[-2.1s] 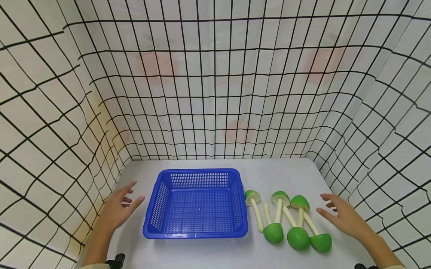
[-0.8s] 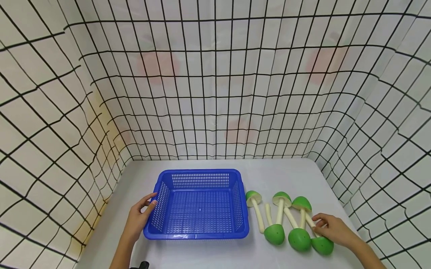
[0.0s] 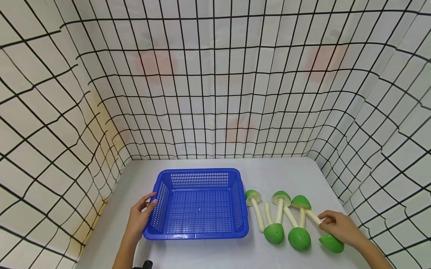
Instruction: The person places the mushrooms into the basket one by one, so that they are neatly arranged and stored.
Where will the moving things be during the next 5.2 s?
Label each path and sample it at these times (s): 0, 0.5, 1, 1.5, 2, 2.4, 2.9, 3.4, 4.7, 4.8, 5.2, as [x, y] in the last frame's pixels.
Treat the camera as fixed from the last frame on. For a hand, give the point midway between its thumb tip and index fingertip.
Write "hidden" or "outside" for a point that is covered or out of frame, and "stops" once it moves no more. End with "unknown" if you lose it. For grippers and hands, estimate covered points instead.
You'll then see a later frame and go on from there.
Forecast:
green-capped toy mushroom: [326, 234] [330, 234] [317, 218] [297, 207] [277, 200] [261, 194] [241, 194] [227, 196] [191, 207] [189, 208] [180, 211]
right hand: [320, 221] [323, 219] [314, 202] [298, 192] [277, 187] [263, 182] [244, 183] [230, 185] [195, 196] [192, 197] [184, 200]

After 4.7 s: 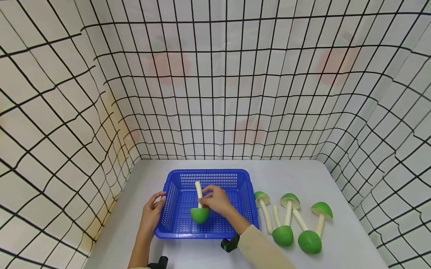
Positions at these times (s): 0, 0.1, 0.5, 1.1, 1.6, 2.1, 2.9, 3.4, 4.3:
green-capped toy mushroom: [200, 207] [198, 207] [189, 210] [180, 213] stops
right hand: [203, 196] [201, 197] [193, 200] [185, 204] [186, 206] [187, 204] [208, 199] [221, 198] [265, 189]

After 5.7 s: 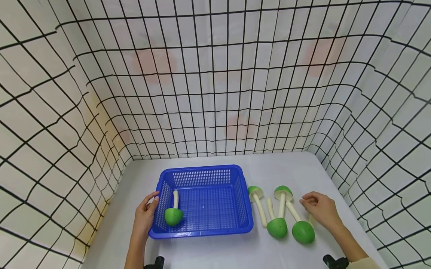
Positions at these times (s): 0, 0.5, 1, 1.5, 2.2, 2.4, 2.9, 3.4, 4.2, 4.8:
green-capped toy mushroom: [311, 213] [313, 206] [318, 207] [321, 210] [316, 201] [316, 198] [310, 191] [300, 185] [280, 178] [264, 176]
right hand: [303, 199] [310, 206] [316, 213] [319, 215] [319, 207] [319, 204] [311, 195] [302, 189] [283, 183] [266, 182]

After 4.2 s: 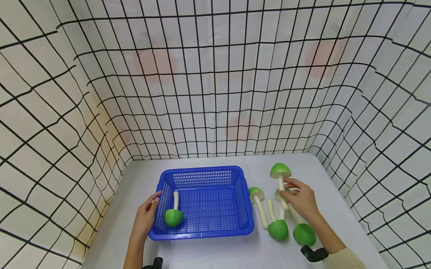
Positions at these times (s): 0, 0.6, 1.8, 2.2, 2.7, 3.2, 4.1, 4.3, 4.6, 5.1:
green-capped toy mushroom: [281, 179] [265, 177] [232, 179] [222, 179] [211, 182] [201, 188] [185, 197] [184, 198] stops
right hand: [283, 185] [267, 183] [235, 185] [225, 185] [213, 187] [204, 192] [189, 202] [188, 203] [188, 205] [189, 207]

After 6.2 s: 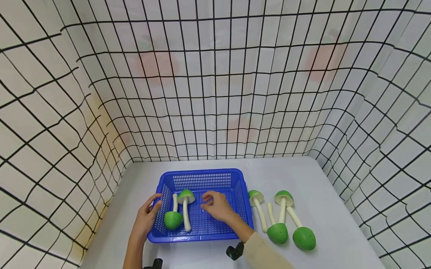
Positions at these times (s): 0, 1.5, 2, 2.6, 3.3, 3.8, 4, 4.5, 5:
green-capped toy mushroom: [300, 229] [300, 229] [300, 229] [300, 229] [301, 230] [302, 231] [301, 231] [299, 223] [289, 213]
right hand: [205, 202] [251, 192] [268, 196] [288, 202] [296, 214] [298, 218] [299, 217] [296, 208] [288, 196]

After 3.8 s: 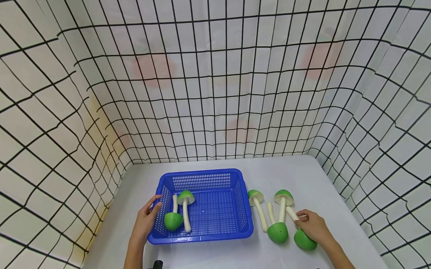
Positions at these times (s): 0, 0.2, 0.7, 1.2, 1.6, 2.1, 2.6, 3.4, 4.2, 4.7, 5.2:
green-capped toy mushroom: [301, 230] [300, 230] [298, 222] [287, 212] [283, 207] [274, 203] [263, 198] [239, 197] [222, 201] [214, 206] [209, 210]
right hand: [298, 217] [299, 216] [296, 207] [288, 196] [283, 191] [276, 188] [264, 184] [241, 182] [224, 187] [217, 191] [212, 197]

